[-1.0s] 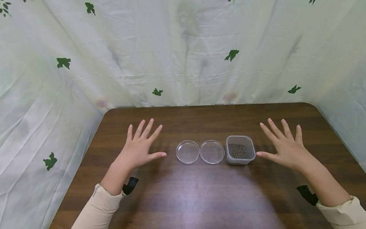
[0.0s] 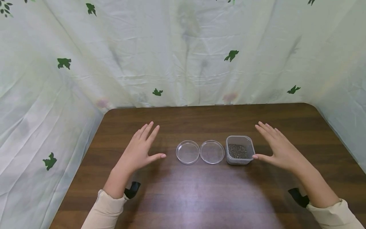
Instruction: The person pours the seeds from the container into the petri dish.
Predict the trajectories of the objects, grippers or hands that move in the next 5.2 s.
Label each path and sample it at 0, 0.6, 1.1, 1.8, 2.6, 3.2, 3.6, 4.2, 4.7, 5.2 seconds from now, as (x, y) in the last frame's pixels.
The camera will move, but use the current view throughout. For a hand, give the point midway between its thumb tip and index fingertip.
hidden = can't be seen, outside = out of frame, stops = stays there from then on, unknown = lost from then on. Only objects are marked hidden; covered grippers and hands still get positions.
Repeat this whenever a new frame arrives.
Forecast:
clear square plastic seed container: (240, 150) (240, 150) (240, 150) (240, 150) (240, 150) (241, 149) (243, 147) (244, 143) (241, 140) (234, 136)
left hand: (157, 141) (157, 144) (161, 146) (171, 151) (177, 152) stops
right hand: (249, 141) (244, 143) (241, 146) (239, 147) (239, 147) (240, 148) (243, 146) (244, 143) (240, 140) (234, 137)

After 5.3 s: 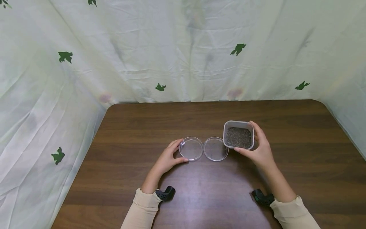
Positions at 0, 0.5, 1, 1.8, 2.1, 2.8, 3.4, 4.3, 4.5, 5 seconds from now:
clear square plastic seed container: (238, 135) (230, 134) (222, 133) (212, 134) (210, 134) (206, 134) (204, 133) stops
right hand: (238, 136) (229, 134) (220, 133) (208, 135) (205, 135) (199, 135) (196, 135) (193, 137) stops

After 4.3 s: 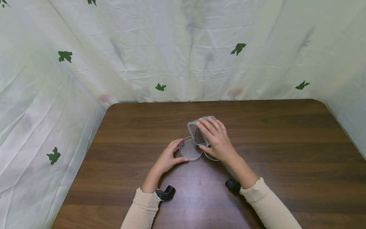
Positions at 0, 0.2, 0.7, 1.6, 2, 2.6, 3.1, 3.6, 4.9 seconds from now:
right hand: (193, 136) (193, 136) (193, 136) (193, 136) (193, 136) (193, 136) (194, 136) (195, 135) (207, 129)

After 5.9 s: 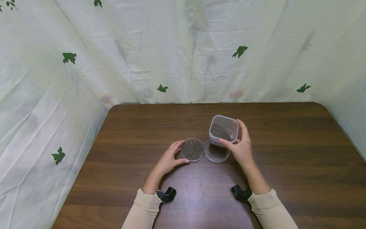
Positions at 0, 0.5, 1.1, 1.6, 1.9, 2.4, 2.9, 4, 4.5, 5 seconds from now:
clear square plastic seed container: (224, 130) (234, 130) (246, 130) (251, 131) stops
right hand: (223, 129) (233, 130) (245, 129) (250, 130) (251, 131) (252, 131) (255, 130) (244, 131) (224, 139) (218, 146)

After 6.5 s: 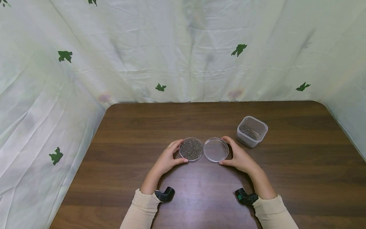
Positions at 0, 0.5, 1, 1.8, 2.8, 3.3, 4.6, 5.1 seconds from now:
clear round petri dish lid: (216, 150) (216, 148) (215, 148) (211, 147) (210, 145) (207, 144) (198, 145) (194, 147)
right hand: (215, 150) (216, 148) (214, 146) (208, 145) (205, 143) (201, 142) (193, 145) (190, 147)

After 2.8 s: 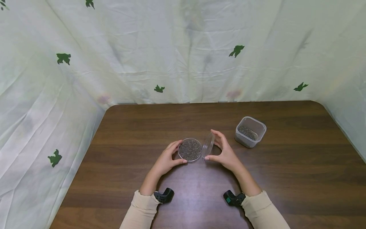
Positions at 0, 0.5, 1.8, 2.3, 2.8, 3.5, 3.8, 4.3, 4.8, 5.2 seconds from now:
clear round petri dish lid: (209, 146) (205, 145) (197, 146) (193, 148) (191, 149) stops
right hand: (204, 144) (200, 143) (192, 145) (189, 148) (188, 149) (186, 149) unknown

